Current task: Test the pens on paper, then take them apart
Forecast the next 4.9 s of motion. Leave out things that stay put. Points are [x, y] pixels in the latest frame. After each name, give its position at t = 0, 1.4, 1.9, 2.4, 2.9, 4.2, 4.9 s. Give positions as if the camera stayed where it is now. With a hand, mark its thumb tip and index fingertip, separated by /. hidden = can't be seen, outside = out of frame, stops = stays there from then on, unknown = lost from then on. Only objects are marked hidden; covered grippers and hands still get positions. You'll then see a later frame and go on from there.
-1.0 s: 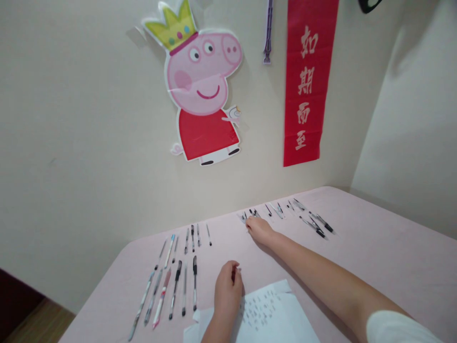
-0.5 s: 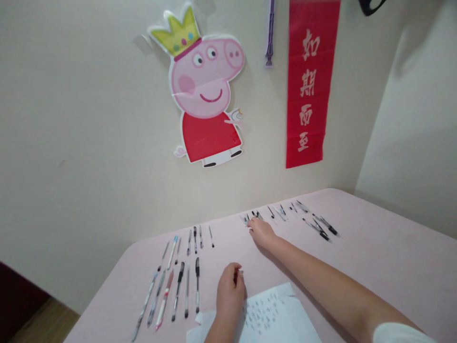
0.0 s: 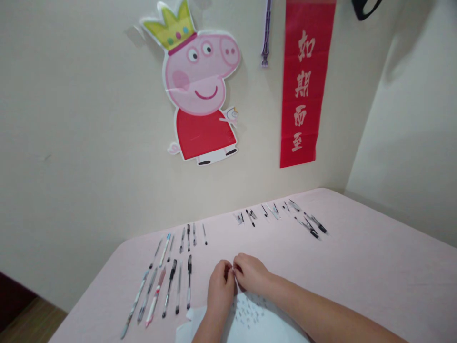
slim clear pen: [204, 234] [205, 230] [220, 236] [240, 249] [238, 259] [237, 265] [238, 264]
left hand: [230, 270]/[233, 272] [216, 244]/[211, 238] [211, 248]/[213, 246] [227, 263]/[234, 262] [230, 272]/[234, 271] [239, 268]/[241, 272] [237, 267]/[238, 268]
right hand: [236, 269]/[235, 272] [240, 274]/[237, 277] [241, 272]/[237, 276] [252, 240]/[251, 240] [244, 247]/[246, 253] [238, 262]/[238, 262] [240, 261]/[240, 261]

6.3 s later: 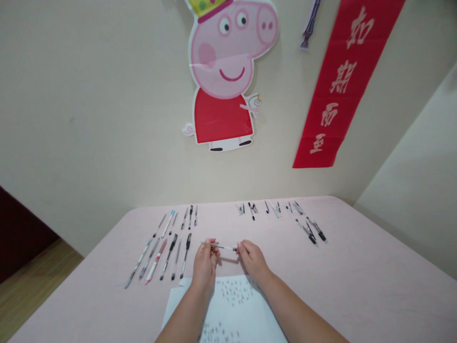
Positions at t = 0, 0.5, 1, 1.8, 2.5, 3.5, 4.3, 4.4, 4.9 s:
left hand: [209, 238]/[213, 241] [221, 244]/[222, 240] [221, 243]/[222, 243] [222, 243]/[221, 243] stops

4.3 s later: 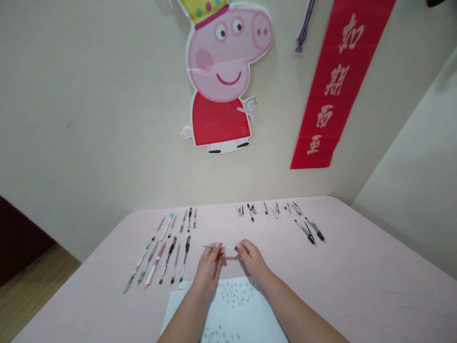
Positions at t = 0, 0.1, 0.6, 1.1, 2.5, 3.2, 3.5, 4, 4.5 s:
slim clear pen: [220, 247] [220, 247] [219, 247] [218, 246] [217, 246] [203, 252] [218, 250] [233, 258] [238, 267]
left hand: [220, 245]/[219, 246] [220, 245]/[219, 246] [219, 244]/[217, 245] [224, 245]/[221, 241] [222, 243]/[220, 245] [206, 243]/[207, 245] [224, 247]/[224, 247] [234, 256]/[238, 259] [238, 260]/[240, 267]
right hand: [237, 246]/[236, 253] [238, 245]/[237, 255] [237, 250]/[235, 250] [238, 249]/[236, 250] [236, 249]/[232, 247] [255, 237]/[253, 238] [255, 237]/[253, 237] [253, 239]/[248, 235] [246, 245]/[242, 240]

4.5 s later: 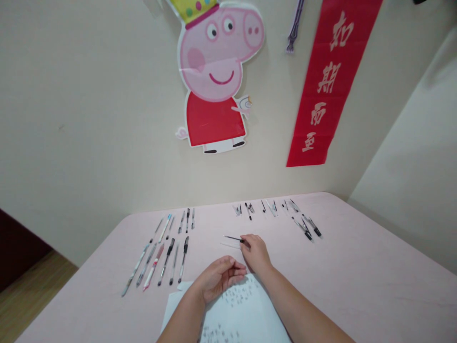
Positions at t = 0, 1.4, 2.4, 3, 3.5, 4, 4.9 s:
slim clear pen: [236, 266] hidden hidden hidden hidden [233, 263] [233, 257]
black ink refill: [235, 238] hidden hidden hidden hidden [294, 226] [294, 226]
left hand: [236, 259]/[238, 266] [236, 259]/[238, 267] [236, 259]/[239, 268] [235, 259]/[240, 269] [235, 260]/[239, 269] [236, 264]/[237, 272] [233, 265]/[230, 271]
right hand: [244, 244]/[240, 239] [253, 245]/[243, 232] [293, 233]/[285, 221] [290, 231]/[285, 222] [286, 230]/[280, 224] [236, 251]/[230, 244] [236, 255]/[228, 250]

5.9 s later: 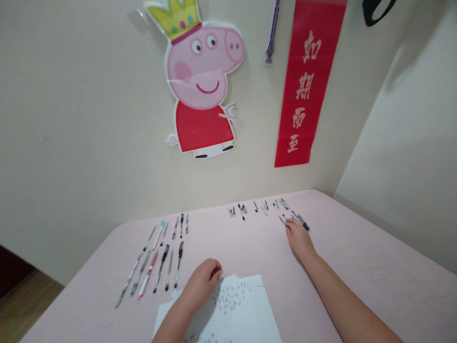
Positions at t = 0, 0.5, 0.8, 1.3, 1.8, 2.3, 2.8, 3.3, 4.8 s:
gel pen with black grip: [179, 264] [179, 264] [179, 264] [179, 264] [179, 244] [187, 243] [211, 253] [211, 260] [211, 260]
left hand: [220, 272]/[222, 275] [221, 293]/[222, 287] [220, 288]/[223, 288] [206, 267]/[209, 267] [183, 251]/[182, 248] [182, 251]/[186, 246] [210, 260]/[217, 252] [220, 257]/[223, 258] [219, 259]/[223, 256]
right hand: [287, 227]/[280, 225] [291, 230]/[286, 229] [290, 230]/[286, 230] [286, 228]/[282, 228] [227, 254]/[221, 256] [222, 263]/[218, 267] [226, 249]/[223, 243] [224, 250]/[222, 252] [225, 251]/[221, 251]

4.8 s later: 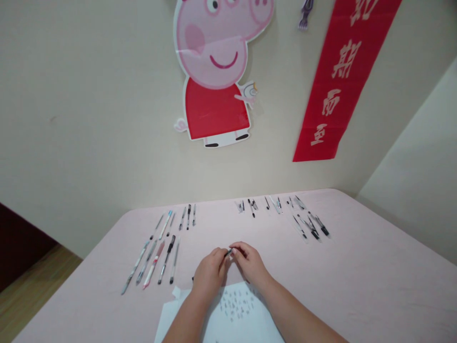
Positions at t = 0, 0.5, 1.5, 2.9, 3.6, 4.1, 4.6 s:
right hand: [233, 250]/[229, 249] [233, 251]/[229, 250] [233, 252]/[228, 250] [240, 249]/[234, 247] [235, 246]/[235, 253] [231, 251]/[234, 262] [232, 254]/[232, 259]

